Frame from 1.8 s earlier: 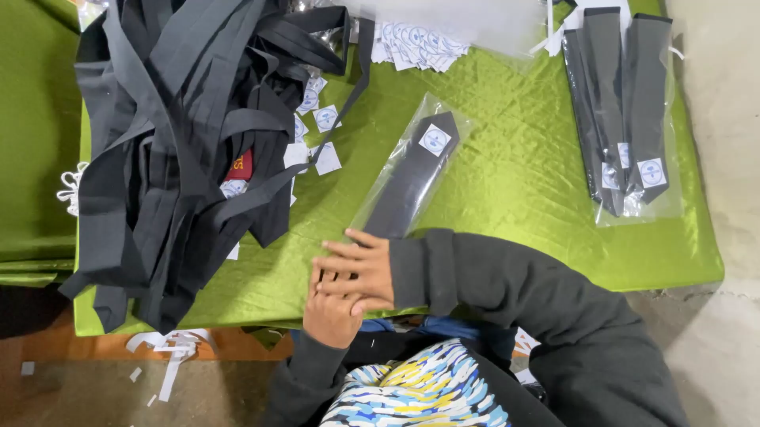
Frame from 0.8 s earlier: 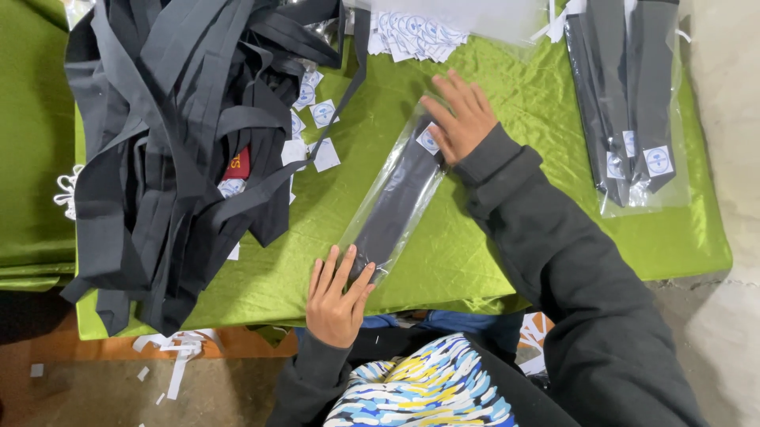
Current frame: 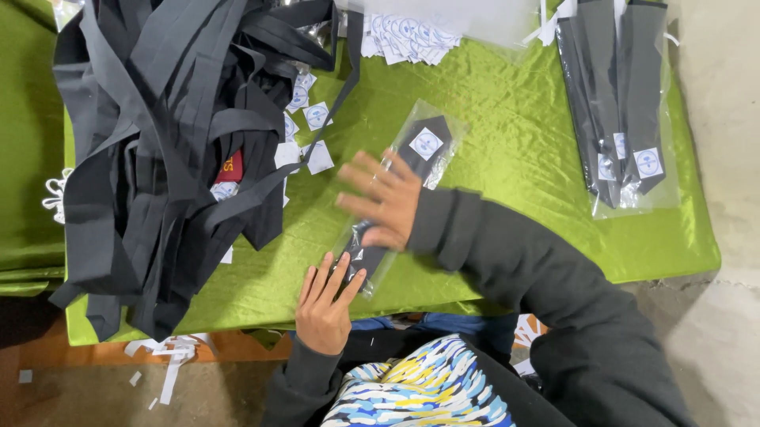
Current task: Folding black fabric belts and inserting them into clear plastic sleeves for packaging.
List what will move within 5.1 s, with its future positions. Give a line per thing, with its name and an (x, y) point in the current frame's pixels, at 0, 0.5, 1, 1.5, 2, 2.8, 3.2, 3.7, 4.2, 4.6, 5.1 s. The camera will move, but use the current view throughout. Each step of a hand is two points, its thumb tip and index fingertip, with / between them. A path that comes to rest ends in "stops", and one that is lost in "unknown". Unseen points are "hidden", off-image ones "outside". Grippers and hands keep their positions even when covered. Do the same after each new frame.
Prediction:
black tie in clear plastic sleeve: (393, 199) (391, 202) (390, 204) (390, 204) (360, 235) (633, 87) (617, 81) stops
long black fabric tie: (252, 196) (252, 196) (252, 196) (252, 196) (252, 196) (252, 196) (252, 196) (252, 196) (252, 196) (252, 196) (268, 192)
left hand: (337, 286)/(364, 271) (345, 288)/(365, 272) (340, 291)/(364, 274) (338, 286)/(357, 274) (289, 240)/(306, 251) (289, 237)/(299, 228) (288, 237)/(297, 227) (286, 235)/(300, 230) (233, 194)/(227, 181) (335, 134)/(309, 106) (355, 125)/(359, 110)
right hand: (361, 243)/(333, 193) (369, 232)/(345, 195) (397, 152)/(382, 124) (415, 125)/(411, 105) (391, 212)/(398, 193) (673, 111)/(691, 89) (609, 135)/(617, 104) (496, 141)/(503, 104) (425, 154)/(422, 124) (424, 148)/(423, 122) (417, 146)/(417, 114)

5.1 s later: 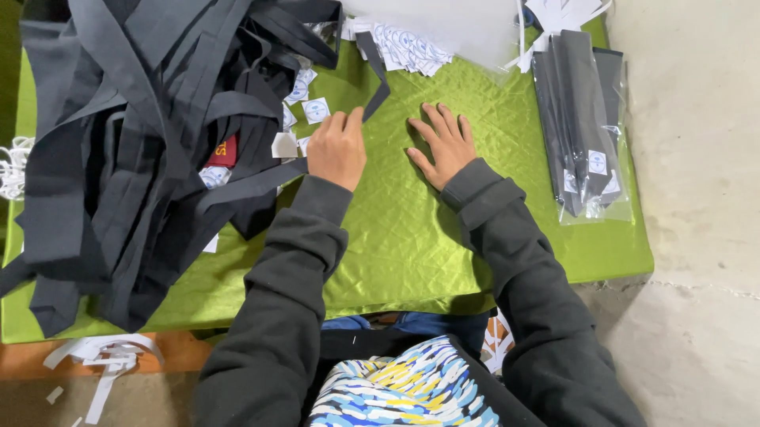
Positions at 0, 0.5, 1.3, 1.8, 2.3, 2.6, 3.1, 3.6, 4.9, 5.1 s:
long black fabric tie: (264, 181) (220, 206) (200, 225) (195, 218) (283, 216) (299, 198) (287, 146) (288, 143) (275, 130) (272, 132)
left hand: (354, 124)/(359, 110) (237, 98)/(244, 71) (255, 84)/(263, 84) (240, 96)/(239, 73) (369, 153)/(393, 135) (436, 168)/(426, 149) (362, 126)/(357, 112) (380, 137)/(352, 141) (376, 133)/(371, 124) (366, 128)/(378, 133)
right hand: (409, 151)/(411, 121) (376, 141)/(381, 111) (391, 129)/(389, 119) (390, 130)/(383, 119) (412, 115)/(412, 110) (444, 100)/(431, 112) (423, 104)/(413, 111) (407, 124)/(412, 98) (395, 128)/(393, 134) (418, 113)/(417, 120)

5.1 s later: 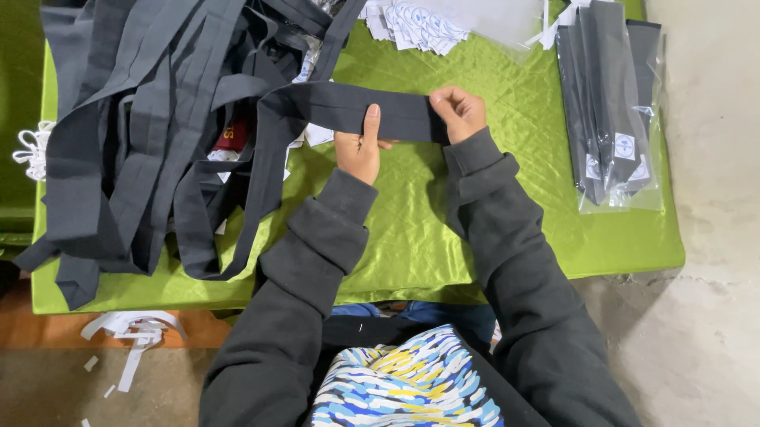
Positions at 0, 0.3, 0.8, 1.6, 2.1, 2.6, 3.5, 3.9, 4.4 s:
long black fabric tie: (279, 113) (290, 115) (281, 114) (311, 117) (313, 124) (332, 158) (342, 156) (329, 136) (341, 131)
left hand: (375, 109)/(388, 115) (383, 120)/(381, 120) (381, 107)/(381, 129) (412, 119)/(402, 101) (395, 112)/(342, 75) (412, 122)/(395, 93) (387, 122)/(389, 95) (373, 99)/(370, 112) (376, 103)/(361, 83)
right hand: (431, 94)/(430, 101) (426, 98)/(429, 119) (485, 81)/(437, 81) (404, 131)/(412, 108) (439, 93)/(411, 106) (433, 94)/(409, 114) (439, 89)/(414, 105) (429, 103)/(426, 97) (419, 110)/(423, 103)

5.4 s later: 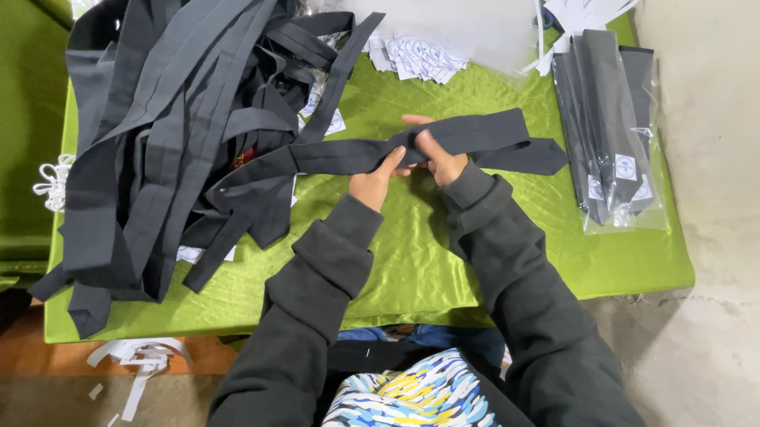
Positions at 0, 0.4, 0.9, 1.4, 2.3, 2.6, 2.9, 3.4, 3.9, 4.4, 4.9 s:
long black fabric tie: (350, 155) (361, 151) (400, 163) (407, 148) (406, 153) (428, 146) (452, 139) (453, 134) (471, 130) stops
left hand: (402, 151)/(400, 145) (410, 150)/(410, 158) (389, 145)/(393, 133) (397, 148)/(389, 127) (384, 141)/(400, 156) (396, 149)/(384, 121) (389, 141)/(386, 129) (397, 142)/(383, 146) (398, 148)/(384, 122) (384, 143)/(379, 123) (396, 146)/(397, 141)
right hand: (421, 129)/(409, 117) (415, 137)/(413, 140) (420, 130)/(414, 150) (401, 151)/(403, 136) (420, 135)/(414, 144) (408, 161)/(410, 114) (431, 127)/(422, 143) (416, 157)/(413, 144) (447, 118)/(423, 139) (401, 155)/(406, 153) (425, 146)/(424, 98)

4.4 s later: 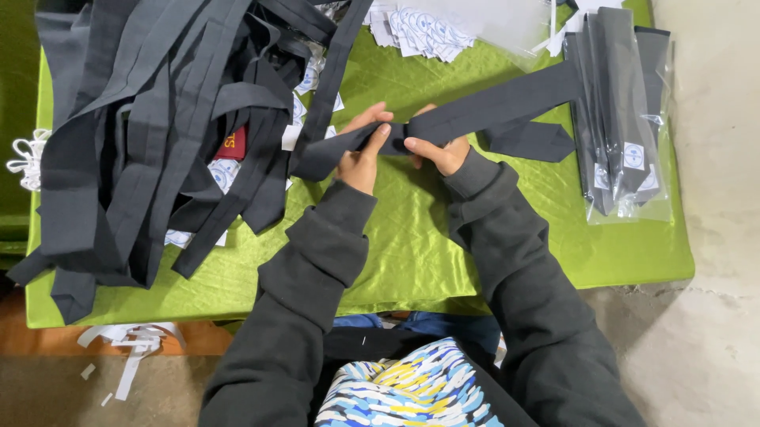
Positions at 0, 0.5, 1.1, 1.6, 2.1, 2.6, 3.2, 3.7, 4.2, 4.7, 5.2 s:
long black fabric tie: (475, 113) (476, 110) (481, 110) (487, 116) (492, 117) (498, 116) (502, 112) (503, 111) (508, 114) (505, 109) (507, 106)
left hand: (386, 126)/(380, 104) (398, 130)/(399, 124) (379, 119)/(395, 113) (391, 126)/(397, 107) (391, 131)/(394, 113) (381, 130)/(392, 133) (391, 124)/(387, 104) (388, 125)/(395, 117) (393, 136)/(396, 132) (382, 124)/(382, 101) (386, 126)/(383, 112)
right hand: (402, 140)/(407, 137) (428, 130)/(428, 78) (443, 103)/(426, 133) (405, 129)/(408, 137) (411, 127)/(412, 138) (402, 135)/(401, 124) (410, 153)/(402, 101) (424, 114)/(409, 130) (413, 122)/(409, 141) (406, 128)/(405, 127) (415, 122)/(415, 123)

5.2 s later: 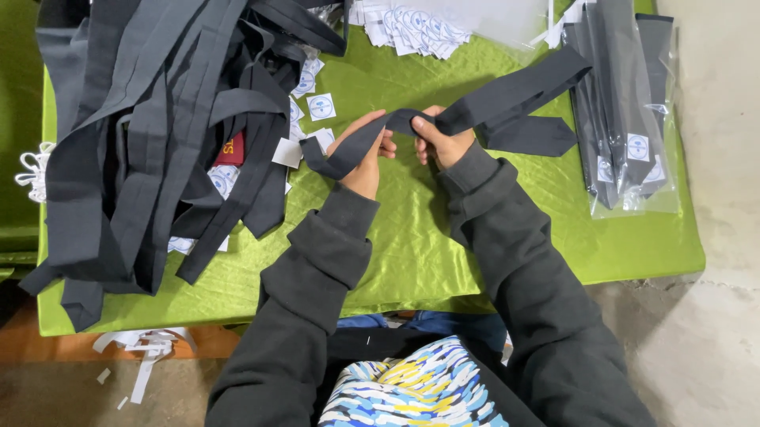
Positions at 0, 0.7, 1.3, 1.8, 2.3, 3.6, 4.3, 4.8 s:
left hand: (382, 125)/(379, 111) (396, 129)/(396, 117) (383, 129)/(399, 140) (376, 124)/(381, 105) (392, 127)/(389, 107) (396, 131)/(385, 113) (360, 115)/(376, 120) (366, 115)/(374, 111)
right hand: (413, 120)/(414, 120) (431, 104)/(422, 112) (444, 99)/(404, 121) (407, 125)/(404, 129) (445, 92)/(425, 105) (413, 114)/(411, 117) (434, 100)/(407, 121) (405, 118)/(400, 135)

